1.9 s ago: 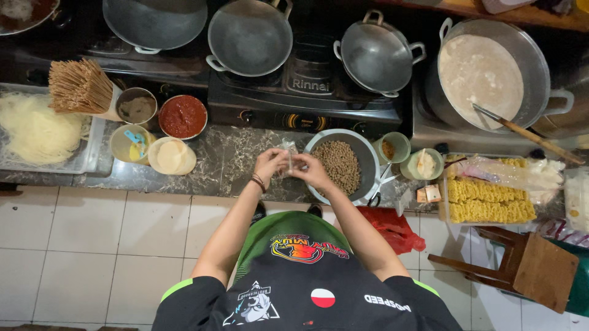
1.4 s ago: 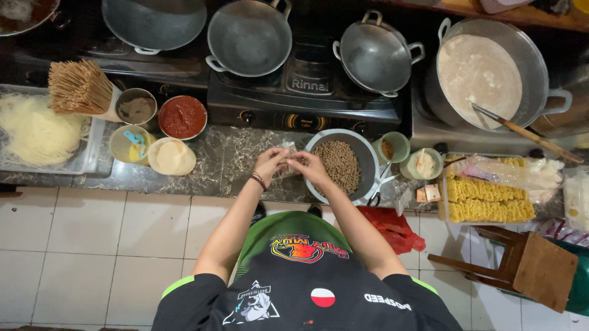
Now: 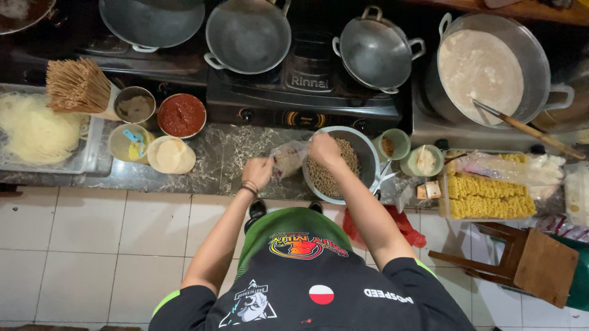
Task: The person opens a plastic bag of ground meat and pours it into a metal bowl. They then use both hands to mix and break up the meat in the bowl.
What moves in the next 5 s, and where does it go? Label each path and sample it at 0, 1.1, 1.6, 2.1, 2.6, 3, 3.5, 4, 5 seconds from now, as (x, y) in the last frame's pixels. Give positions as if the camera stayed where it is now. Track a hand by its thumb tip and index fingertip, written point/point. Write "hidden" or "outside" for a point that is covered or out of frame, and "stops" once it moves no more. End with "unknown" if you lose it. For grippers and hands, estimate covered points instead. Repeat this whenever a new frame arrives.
clear plastic bag with pink label: (288, 159) (311, 160) (429, 247) (409, 185) (357, 198) (354, 198) (362, 210) (360, 192) (374, 187)
brown ground meat: (288, 164) (313, 161) (409, 228) (401, 193) (356, 214) (356, 208) (364, 216) (360, 196) (358, 178)
left hand: (272, 158)/(269, 167) (319, 185)/(305, 153) (399, 242)/(410, 208) (408, 192)/(394, 175) (347, 190)/(340, 186) (343, 161)/(338, 175) (338, 189)/(348, 193) (335, 178)/(343, 177) (352, 166)/(364, 169)
right hand: (306, 146)/(313, 145) (344, 187)/(340, 177) (401, 228)/(413, 203) (399, 199)/(397, 182) (358, 197)/(350, 199) (355, 193)/(349, 199) (385, 224)/(393, 220) (390, 205)/(385, 216) (402, 178)/(410, 195)

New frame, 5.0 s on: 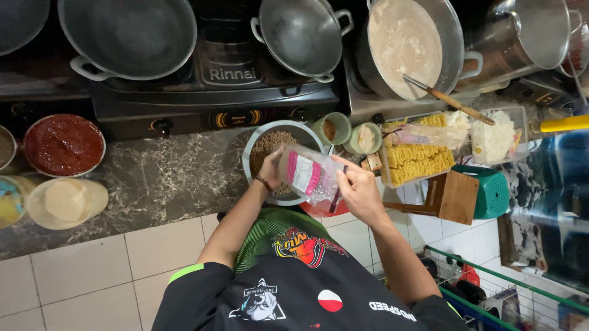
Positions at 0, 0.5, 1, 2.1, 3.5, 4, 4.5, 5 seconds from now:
clear plastic bag with pink label: (310, 177) (322, 183) (322, 196) (305, 169) (305, 169) (305, 169) (306, 181) (306, 187)
brown ground meat: (291, 166) (292, 172) (288, 176) (268, 146) (258, 146) (261, 146) (272, 157) (276, 161)
left hand: (281, 146)/(294, 146) (277, 144)/(293, 151) (281, 147)/(289, 151) (250, 140)/(257, 140) (248, 147)/(244, 142) (240, 136)/(249, 132) (260, 157)/(261, 155) (262, 146)/(257, 148)
right hand: (339, 172)/(349, 188) (363, 179)/(352, 177) (294, 165)/(287, 159) (256, 139)/(253, 138) (255, 144)/(244, 147) (254, 140)/(246, 141) (281, 161)/(294, 147) (291, 171)/(294, 154)

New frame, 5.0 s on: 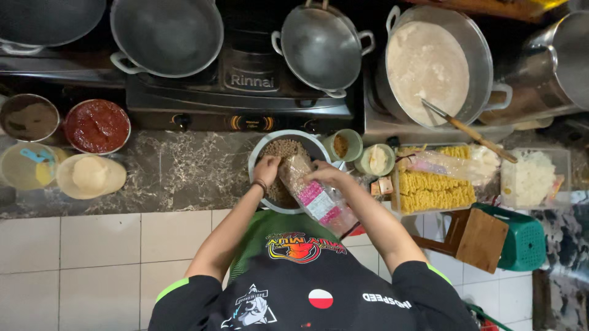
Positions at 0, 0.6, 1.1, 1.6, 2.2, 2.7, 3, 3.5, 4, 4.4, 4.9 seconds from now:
clear plastic bag with pink label: (318, 198) (330, 197) (327, 205) (323, 205) (322, 192) (340, 190) stops
brown ground meat: (293, 171) (297, 176) (295, 177) (289, 164) (272, 150) (282, 154) (284, 152) (284, 154) (280, 155) (282, 155) (282, 162)
left hand: (281, 155)/(277, 157) (297, 154)/(304, 164) (303, 158)/(303, 161) (299, 160)/(285, 153) (283, 150)/(265, 139) (289, 148)/(278, 138) (298, 147)/(285, 138) (287, 142)/(281, 146) (279, 139)/(273, 142) (286, 140)/(282, 139) (279, 147)/(274, 139)
right hand: (306, 181)/(311, 167) (313, 193)/(309, 187) (299, 171)/(297, 172) (297, 175)/(304, 173) (299, 173)/(301, 158) (291, 137)/(283, 140) (296, 139)/(289, 141) (298, 144)/(294, 149) (289, 144)/(290, 147) (298, 143)/(294, 147) (303, 148)/(300, 152)

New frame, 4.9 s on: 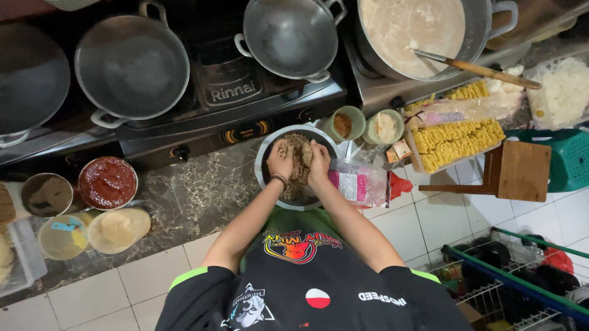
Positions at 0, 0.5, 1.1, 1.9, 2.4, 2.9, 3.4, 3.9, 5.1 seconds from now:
left hand: (291, 147)/(283, 140) (286, 147)/(286, 144) (296, 149)/(294, 148) (313, 175)/(313, 164) (297, 154)/(300, 151) (296, 154)/(301, 154) (288, 155)/(291, 146) (285, 155)/(285, 144) (280, 148)/(283, 147)
right hand: (315, 142)/(313, 146) (319, 141)/(317, 146) (321, 140)/(318, 140) (322, 141)/(329, 141) (305, 142)/(304, 139) (303, 156)/(298, 147) (296, 158)/(292, 149) (291, 157)/(290, 151) (304, 154)/(313, 136)

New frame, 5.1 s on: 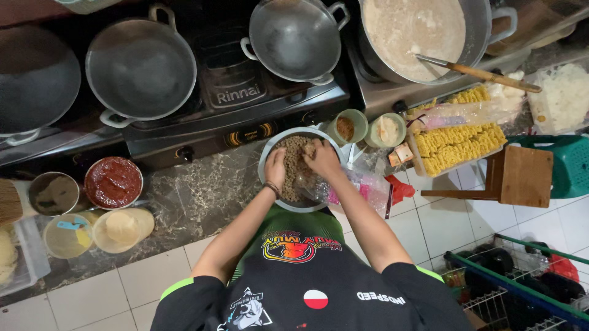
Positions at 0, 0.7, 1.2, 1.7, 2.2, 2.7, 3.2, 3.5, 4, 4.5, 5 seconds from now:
left hand: (282, 150)/(285, 149) (299, 152)/(304, 148) (295, 153)/(299, 147) (289, 152)/(295, 151) (292, 154)/(292, 156) (291, 156)/(293, 156) (302, 152)/(305, 146) (304, 150)/(306, 144) (302, 155)/(306, 146) (300, 155)/(302, 144) (289, 152)/(289, 141)
right hand: (305, 156)/(314, 139) (302, 158)/(297, 161) (302, 157)/(300, 154) (300, 156)/(306, 154) (297, 156)/(301, 156) (302, 157)/(305, 153) (309, 154)/(307, 150) (306, 157)/(301, 152) (308, 155)/(302, 149) (308, 156)/(301, 150) (296, 159)/(292, 156)

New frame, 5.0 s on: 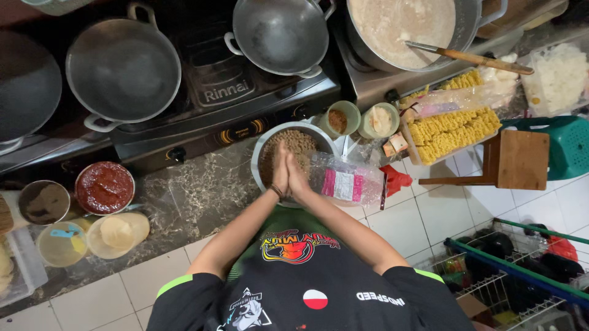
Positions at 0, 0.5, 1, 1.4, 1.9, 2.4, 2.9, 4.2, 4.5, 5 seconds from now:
clear plastic bag with pink label: (347, 183) (347, 183) (347, 183) (353, 181) (347, 182) (335, 189) (361, 188) (381, 148) (389, 164) (389, 164)
brown ground meat: (290, 159) (290, 158) (290, 160) (291, 158) (290, 161) (288, 161) (296, 165) (301, 160) (302, 158) (307, 159)
left hand: (283, 149)/(283, 139) (285, 169)/(289, 153) (280, 176)/(282, 171) (302, 178)/(303, 163) (283, 170)/(287, 161) (284, 182)/(285, 162) (299, 189)/(303, 160) (308, 160)/(299, 145) (305, 153)/(301, 141) (299, 149)/(306, 144)
right hand: (290, 156)/(287, 153) (296, 174)/(292, 160) (302, 169)/(297, 165) (317, 163)/(314, 150) (299, 184)/(304, 150) (309, 168)/(317, 162) (328, 172)/(338, 162) (394, 146)/(393, 148) (391, 143)/(412, 142) (349, 151)/(356, 143)

